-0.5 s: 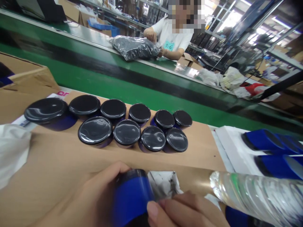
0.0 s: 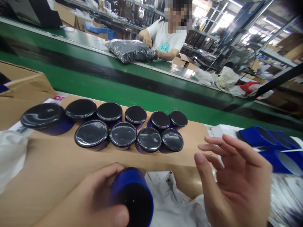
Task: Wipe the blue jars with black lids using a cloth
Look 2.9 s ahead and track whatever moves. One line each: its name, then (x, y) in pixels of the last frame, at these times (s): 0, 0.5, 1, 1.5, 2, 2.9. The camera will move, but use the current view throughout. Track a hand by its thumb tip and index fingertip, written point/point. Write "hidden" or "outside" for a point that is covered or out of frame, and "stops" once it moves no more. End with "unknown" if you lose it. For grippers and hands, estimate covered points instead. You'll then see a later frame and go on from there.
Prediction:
left hand: (135, 208)/(135, 160) (132, 172)/(133, 181) outside/(144, 188) outside/(129, 171) (133, 212)/(139, 173) (115, 186)/(132, 165)
right hand: (203, 158)/(214, 149) (143, 225)/(138, 166) (157, 189)/(147, 161) (148, 201)/(151, 165) (153, 198)/(150, 163) (147, 208)/(146, 159)

